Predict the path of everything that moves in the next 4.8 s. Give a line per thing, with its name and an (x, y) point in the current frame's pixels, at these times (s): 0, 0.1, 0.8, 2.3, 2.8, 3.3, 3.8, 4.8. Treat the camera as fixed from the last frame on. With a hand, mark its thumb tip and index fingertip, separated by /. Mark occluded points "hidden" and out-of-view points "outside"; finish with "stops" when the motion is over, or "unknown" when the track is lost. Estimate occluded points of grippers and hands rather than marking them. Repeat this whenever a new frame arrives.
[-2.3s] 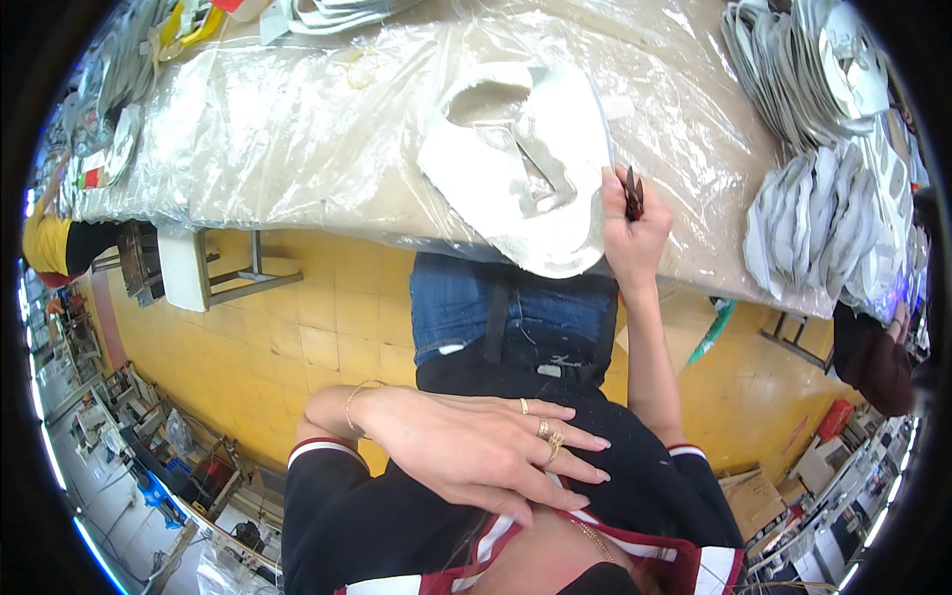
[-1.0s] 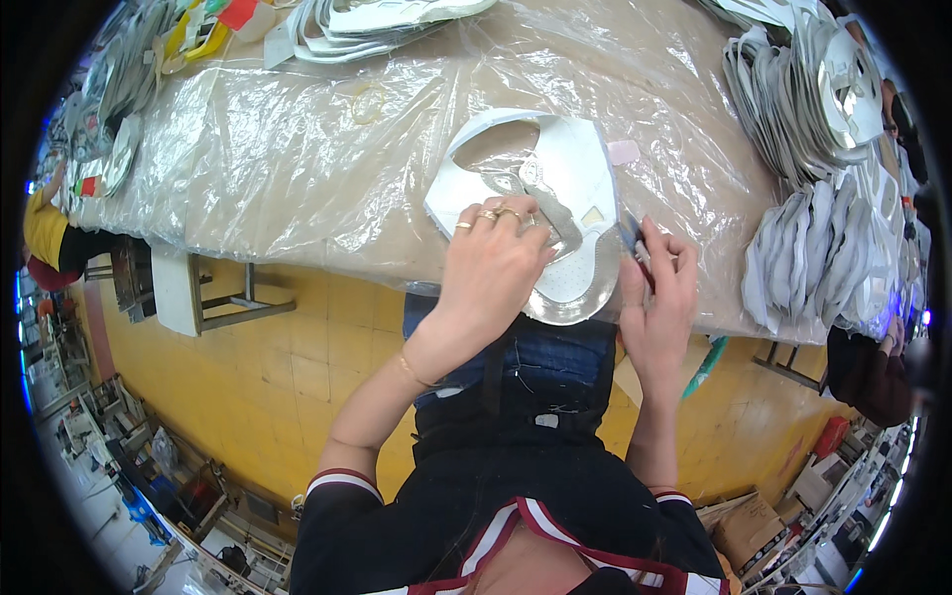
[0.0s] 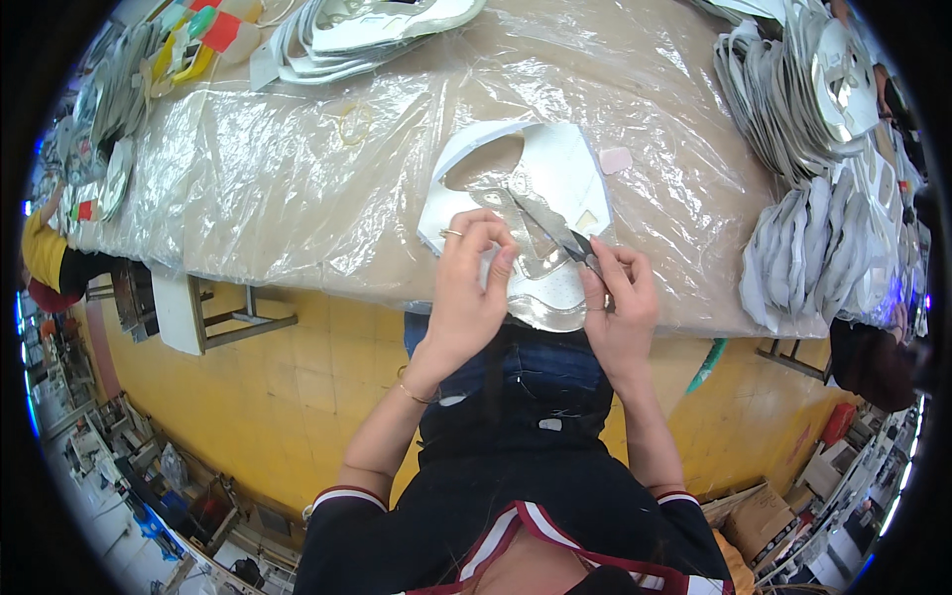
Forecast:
white and gold shoe upper: (521, 216) (519, 219) (552, 190) (523, 210) (520, 216) (542, 211) (549, 210) (583, 233)
red-handled thread snips: (585, 251) (576, 257) (609, 279) (552, 276) (637, 273) (678, 257) (689, 290) (581, 287)
left hand: (515, 249)/(509, 247) (512, 247)/(503, 240) (576, 238)/(555, 221) (535, 260)/(519, 252) (422, 226)/(424, 220) (442, 261)/(437, 222) (493, 231)/(509, 214) (525, 249)/(538, 238)
right hand: (581, 274)/(590, 244) (580, 279)/(586, 247) (606, 282)/(606, 254) (547, 288)/(556, 262) (601, 258)/(638, 230) (641, 254)/(648, 237) (634, 265)/(674, 243) (567, 286)/(578, 257)

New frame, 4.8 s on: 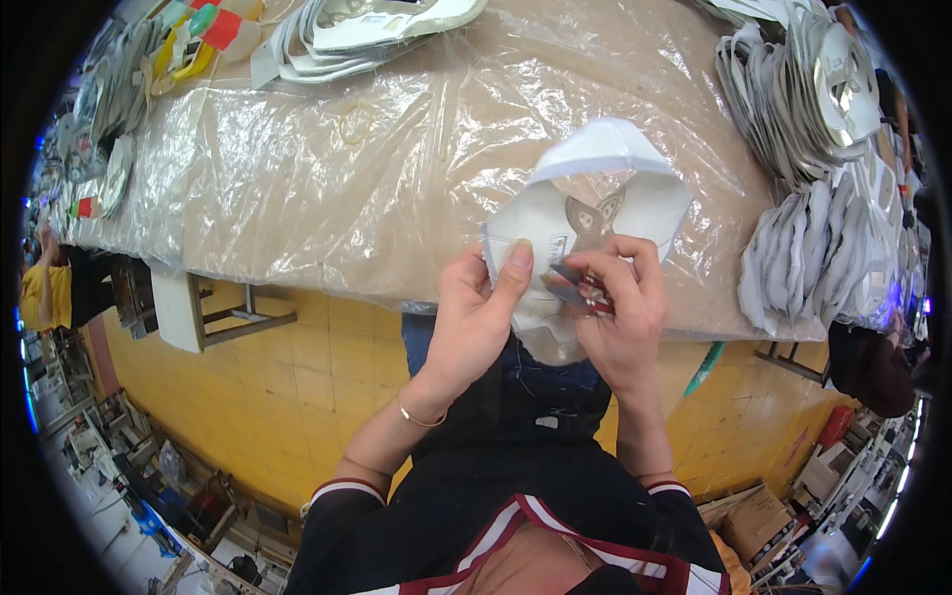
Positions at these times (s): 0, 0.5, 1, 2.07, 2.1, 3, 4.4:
white and gold shoe upper: (583, 235) (569, 249) (570, 249) (570, 252) (571, 252) (576, 245) (605, 249)
red-handled thread snips: (580, 289) (567, 236) (573, 257) (554, 262) (554, 262) (568, 248) (618, 256)
left hand: (524, 251)/(538, 239) (531, 263)/(532, 234) (518, 245)/(513, 232) (512, 248)/(520, 242) (511, 249)/(520, 243) (516, 249)/(516, 212) (541, 255)/(564, 205)
right hand: (566, 288)/(578, 259) (554, 245)/(561, 243) (568, 276)/(584, 239) (555, 274)/(556, 242) (556, 276)/(557, 245) (550, 265)/(566, 223) (605, 273)/(621, 241)

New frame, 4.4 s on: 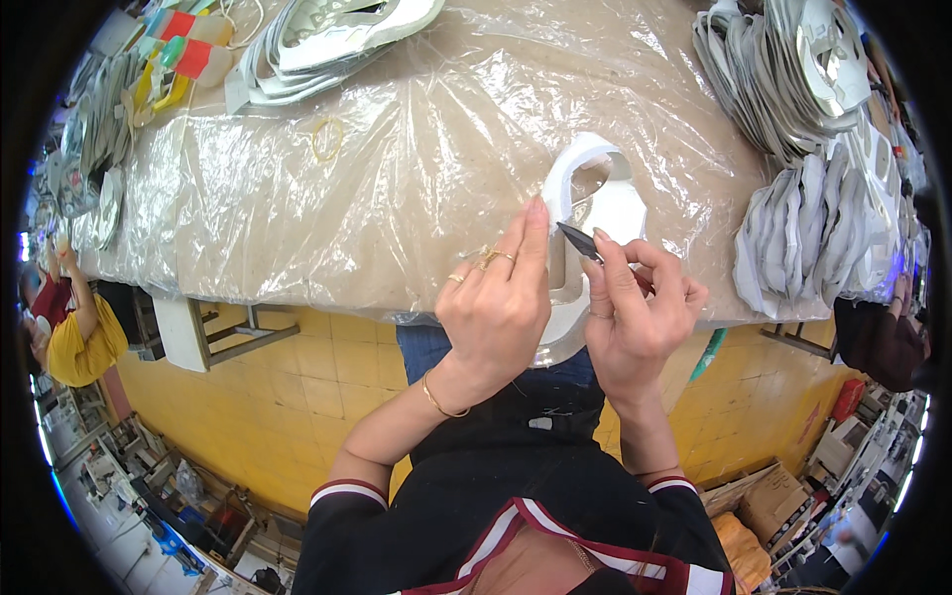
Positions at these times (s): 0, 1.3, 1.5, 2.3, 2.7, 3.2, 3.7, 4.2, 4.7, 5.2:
white and gold shoe upper: (583, 245) (552, 280) (553, 280) (580, 252) (561, 278) (506, 281) (540, 295) (549, 270) (561, 255) (562, 249)
red-handled thread snips: (598, 251) (589, 234) (593, 231) (719, 240) (674, 240) (629, 246) (644, 190) (562, 239) (598, 216) (595, 223)
left hand: (519, 256)/(537, 203) (546, 244)/(551, 227) (547, 240)/(554, 224) (508, 247)/(501, 184) (575, 255)/(582, 165) (460, 156)/(468, 140) (529, 261)/(528, 255) (535, 261)/(533, 247) (545, 249)/(541, 237) (541, 230)/(538, 223)
right hand: (586, 269)/(599, 236) (577, 256)/(593, 218) (580, 251)/(595, 219) (680, 210)/(660, 213) (640, 219)/(616, 240) (574, 244)/(571, 239) (602, 212)/(629, 162) (565, 261)/(563, 217) (586, 238)/(591, 195) (588, 242)/(600, 199)

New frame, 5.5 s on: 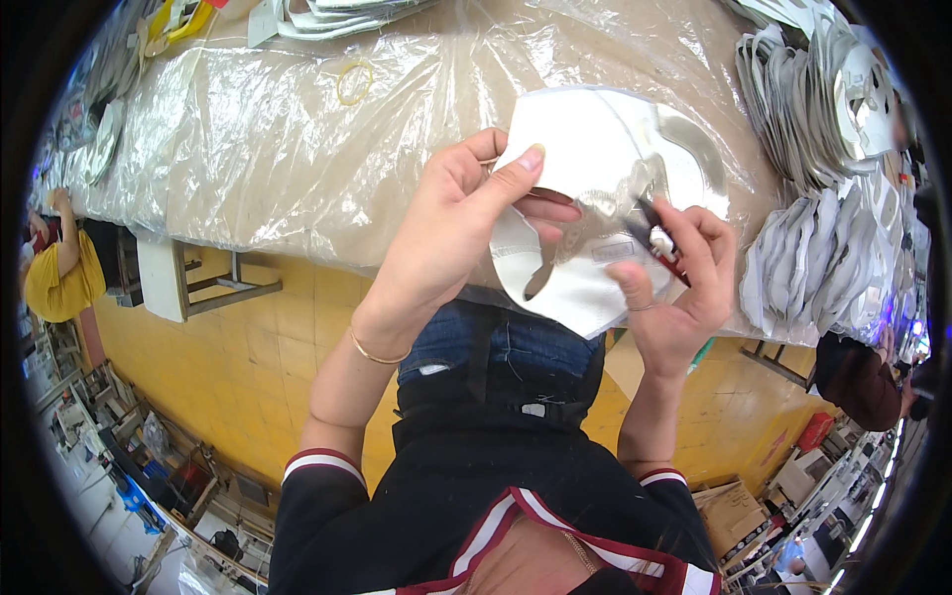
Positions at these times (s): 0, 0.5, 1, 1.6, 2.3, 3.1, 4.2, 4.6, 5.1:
white and gold shoe upper: (602, 205) (577, 205) (577, 201) (561, 182) (561, 182) (560, 189) (669, 296) (623, 406) (612, 397)
red-handled thread snips: (656, 241) (620, 219) (662, 221) (659, 271) (639, 295) (677, 214) (761, 324) (677, 341) (686, 338)
left hand: (539, 149)/(555, 159) (530, 153)/(564, 153) (527, 148)/(559, 150) (432, 222)/(425, 204) (434, 221)/(429, 223) (429, 226)/(392, 193) (601, 263)/(596, 195) (607, 347)/(624, 282) (619, 339)/(618, 299)
right hand: (612, 255)/(657, 200) (614, 228)/(616, 192) (634, 227)/(671, 190) (649, 250)/(658, 240) (635, 255)/(642, 253) (645, 190)/(645, 198) (721, 299)/(714, 289) (650, 340)/(646, 325) (664, 330)/(682, 291)

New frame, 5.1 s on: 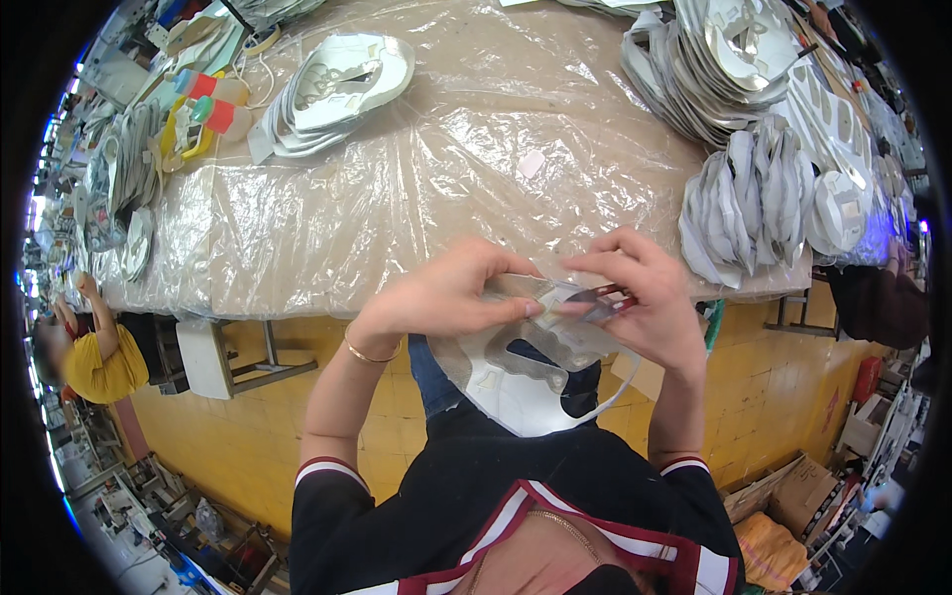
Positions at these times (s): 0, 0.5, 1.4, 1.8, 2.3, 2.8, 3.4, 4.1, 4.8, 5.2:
white and gold shoe upper: (535, 350) (540, 347) (538, 351) (528, 341) (525, 342) (520, 332) (535, 338) (528, 341) (531, 289) (526, 286)
red-handled thread snips: (598, 297) (617, 302) (583, 316) (618, 288) (590, 286) (591, 284) (577, 314) (579, 314) (644, 241) (625, 241)
left hand: (538, 311)/(541, 286) (510, 331)/(536, 313) (510, 332)/(538, 315) (499, 304)/(506, 283) (529, 303)/(532, 278) (542, 301)/(541, 283) (522, 334)/(540, 318) (532, 329)/(532, 309) (472, 222)/(500, 225) (486, 217)/(508, 228)
right hand: (582, 298)/(575, 262) (632, 306)/(594, 289) (594, 327)/(582, 305) (621, 301)/(617, 263) (586, 305)/(586, 262) (590, 302)/(589, 265) (600, 317)/(578, 303) (592, 318)/(577, 306) (616, 253)/(608, 251) (599, 248)/(600, 228)

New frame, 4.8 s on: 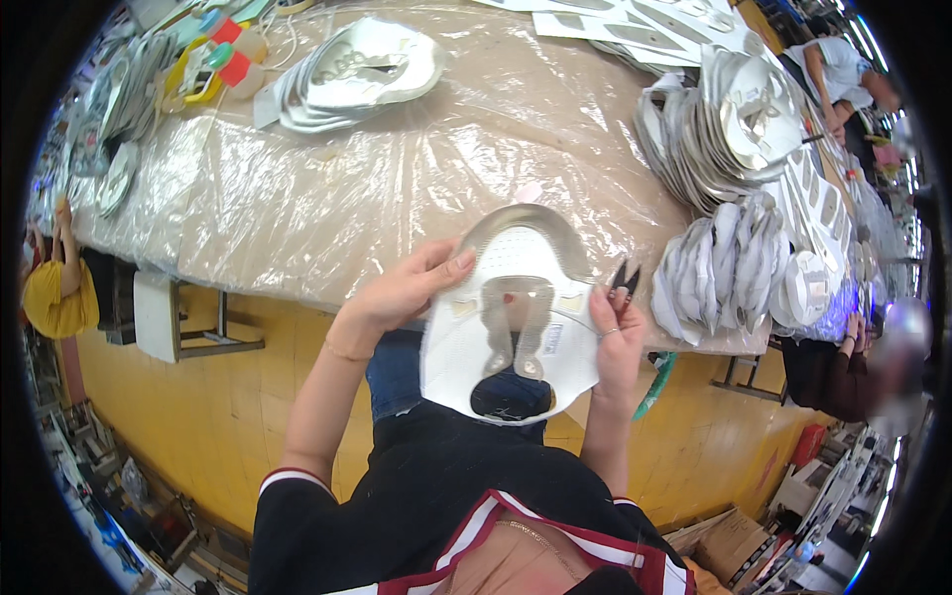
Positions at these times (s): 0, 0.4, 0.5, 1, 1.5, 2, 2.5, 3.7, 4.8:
white and gold shoe upper: (513, 315) (507, 314) (508, 313) (506, 292) (572, 258) (717, 251) (763, 280) (791, 300) (760, 110)
red-handled thread snips: (622, 289) (605, 286) (603, 289) (592, 275) (638, 272) (800, 312) (812, 362) (821, 384) (734, 308)
white and gold shoe upper: (375, 65) (375, 65) (375, 65) (375, 65) (375, 65) (375, 65) (375, 65) (375, 65) (361, 51)
left hand: (468, 240)/(489, 247) (483, 238)/(497, 252) (484, 236)/(501, 253) (440, 210)/(483, 226) (413, 224)/(418, 218) (413, 225)/(417, 216) (409, 223)/(413, 212) (400, 222)/(402, 214) (378, 69)/(380, 64)
right hand: (593, 295)/(586, 292) (580, 288)/(583, 269) (575, 288)/(576, 273) (572, 280)/(571, 264) (629, 259)/(632, 238) (785, 299)/(791, 285) (809, 343)/(814, 332) (817, 366)/(818, 357) (723, 299)/(729, 283)

